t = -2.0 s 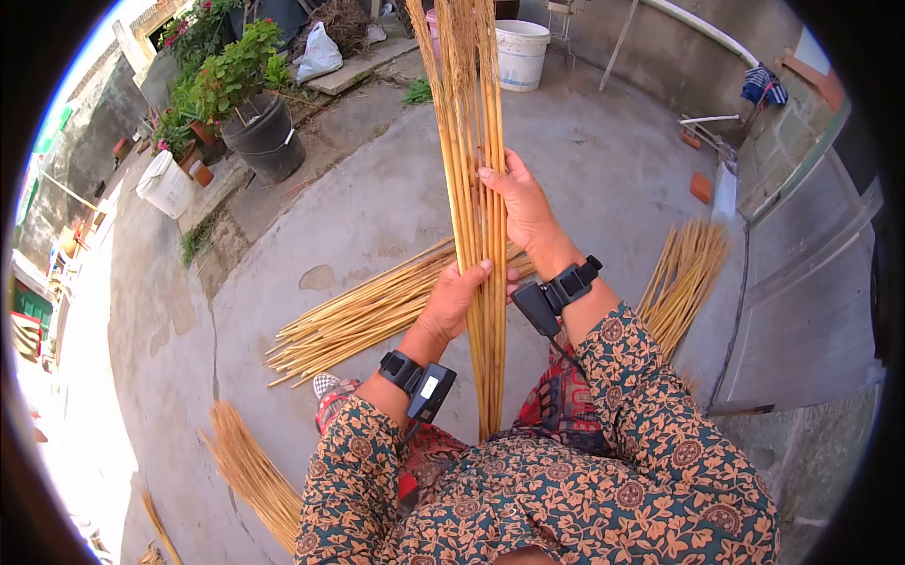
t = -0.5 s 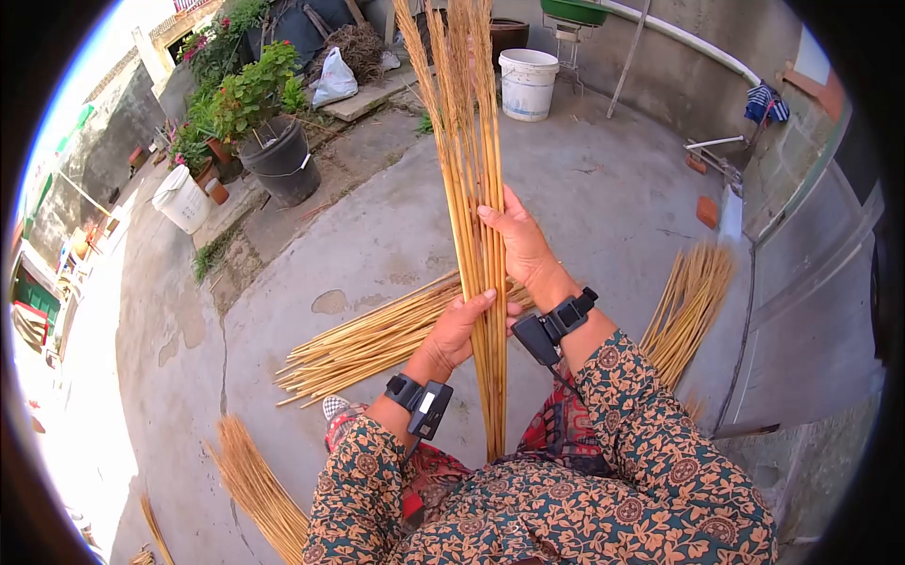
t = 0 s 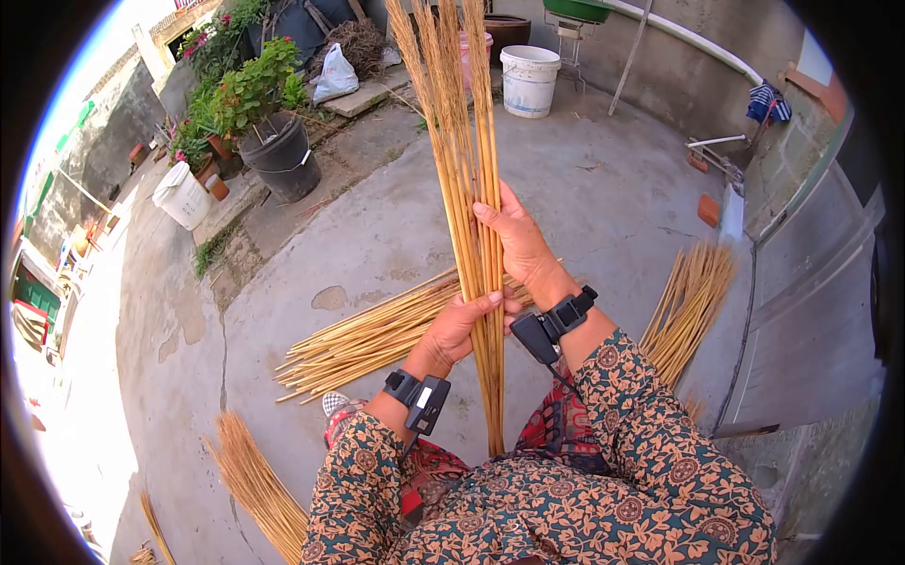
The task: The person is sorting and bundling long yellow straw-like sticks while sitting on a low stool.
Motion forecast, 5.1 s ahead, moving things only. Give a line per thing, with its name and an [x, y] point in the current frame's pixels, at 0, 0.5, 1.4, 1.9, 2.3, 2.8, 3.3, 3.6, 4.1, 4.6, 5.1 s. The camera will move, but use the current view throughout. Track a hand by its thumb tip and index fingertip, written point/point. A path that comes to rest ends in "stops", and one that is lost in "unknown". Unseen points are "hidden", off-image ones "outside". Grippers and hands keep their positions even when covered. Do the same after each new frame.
bundle of long yellow straw stalks: [471, 226] [470, 229] [465, 226] [463, 229] [466, 230] [462, 231] [465, 230] [453, 232] [450, 228] [321, 263] [282, 300]
small bunch of yellow straw stalks: hidden hidden hidden hidden hidden hidden hidden [489, 227] [508, 228] [547, 230] [541, 232]
left hand: [497, 294]/[508, 290] [495, 296]/[507, 292] [492, 294]/[501, 286] [490, 291]/[496, 284] [488, 287]/[500, 282] [486, 285]/[500, 280] [484, 279]/[504, 286] [480, 275]/[507, 281] [471, 277]/[485, 285] [348, 264]/[362, 264] [299, 291]/[310, 288]
right hand: [478, 206]/[475, 177] [477, 212]/[468, 188] [476, 214]/[468, 188] [475, 214]/[468, 185] [477, 212]/[470, 188] [475, 217]/[470, 190] [470, 218]/[467, 188] [476, 213]/[476, 184] [495, 205]/[497, 180] [551, 195]/[564, 172] [540, 207]/[546, 184]

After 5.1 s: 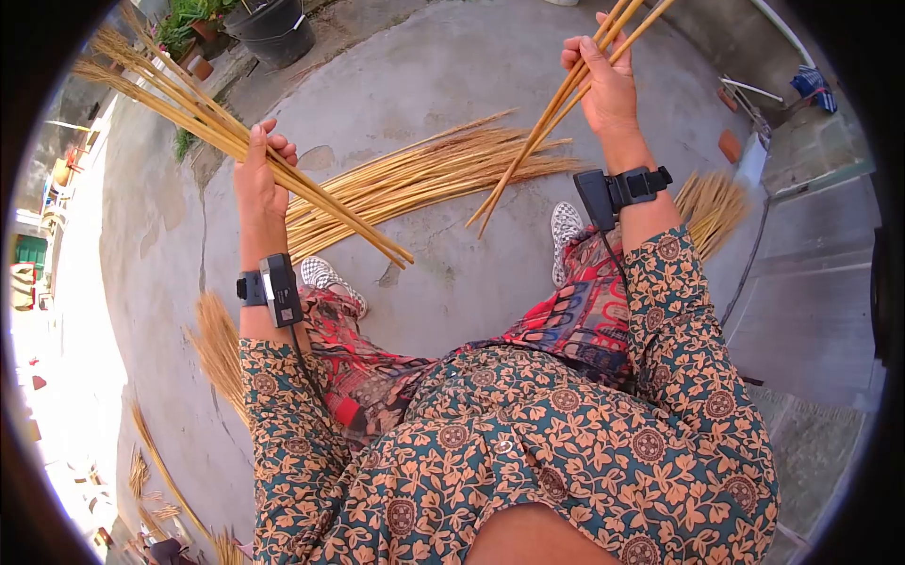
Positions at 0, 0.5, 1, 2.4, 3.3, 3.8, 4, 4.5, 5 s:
bundle of long yellow straw stalks: [235, 141] [243, 135] [243, 123] [322, 119] [318, 86] [375, 47] [387, 43] [411, 37] [454, 67]
small bunch of yellow straw stalks: [583, 73] [543, 76] [581, 59] [723, 246] hidden hidden hidden hidden hidden
left hand: [256, 127]/[273, 124] [260, 117]/[279, 115] [267, 107]/[282, 106] [345, 106]/[358, 112] [352, 112]/[387, 112] [406, 112]/[439, 126] [417, 114]/[453, 131] [424, 101]/[456, 117] [416, 136]/[441, 145]
right hand: [588, 43]/[597, 22] [508, 93]/[504, 86] [537, 102]/[542, 102] [706, 243]/[709, 258] [483, 51]/[476, 47] [373, 43]/[365, 49] [380, 34]/[366, 43] [393, 20]/[381, 21] outside

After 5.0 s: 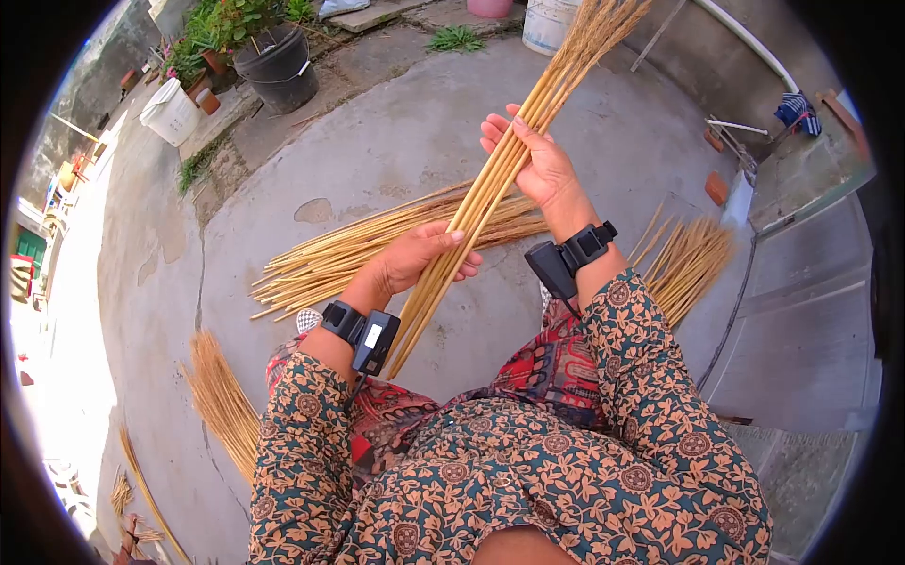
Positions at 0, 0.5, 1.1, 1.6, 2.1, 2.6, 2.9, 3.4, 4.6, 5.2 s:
bundle of long yellow straw stalks: [495, 177] [502, 188] [496, 192] [502, 189] [502, 184] [518, 175] [540, 172] [535, 169] [546, 162] [555, 166]
left hand: [460, 230]/[473, 237] [397, 211]/[412, 215] [412, 251]/[412, 249] [329, 209]/[345, 215] [323, 212]/[361, 207] [338, 213]/[358, 217] [355, 225]/[363, 224] [339, 223]/[343, 230] [381, 249]/[384, 219] [443, 300]/[433, 300]
right hand: [516, 120]/[508, 109] [560, 125]/[555, 117] [568, 132]/[563, 123] [594, 139]/[590, 131] [598, 139]/[596, 132] [588, 135]/[585, 132] [588, 138]/[585, 135] [579, 137]/[579, 132] [567, 139]/[567, 134] [559, 138]/[558, 136]

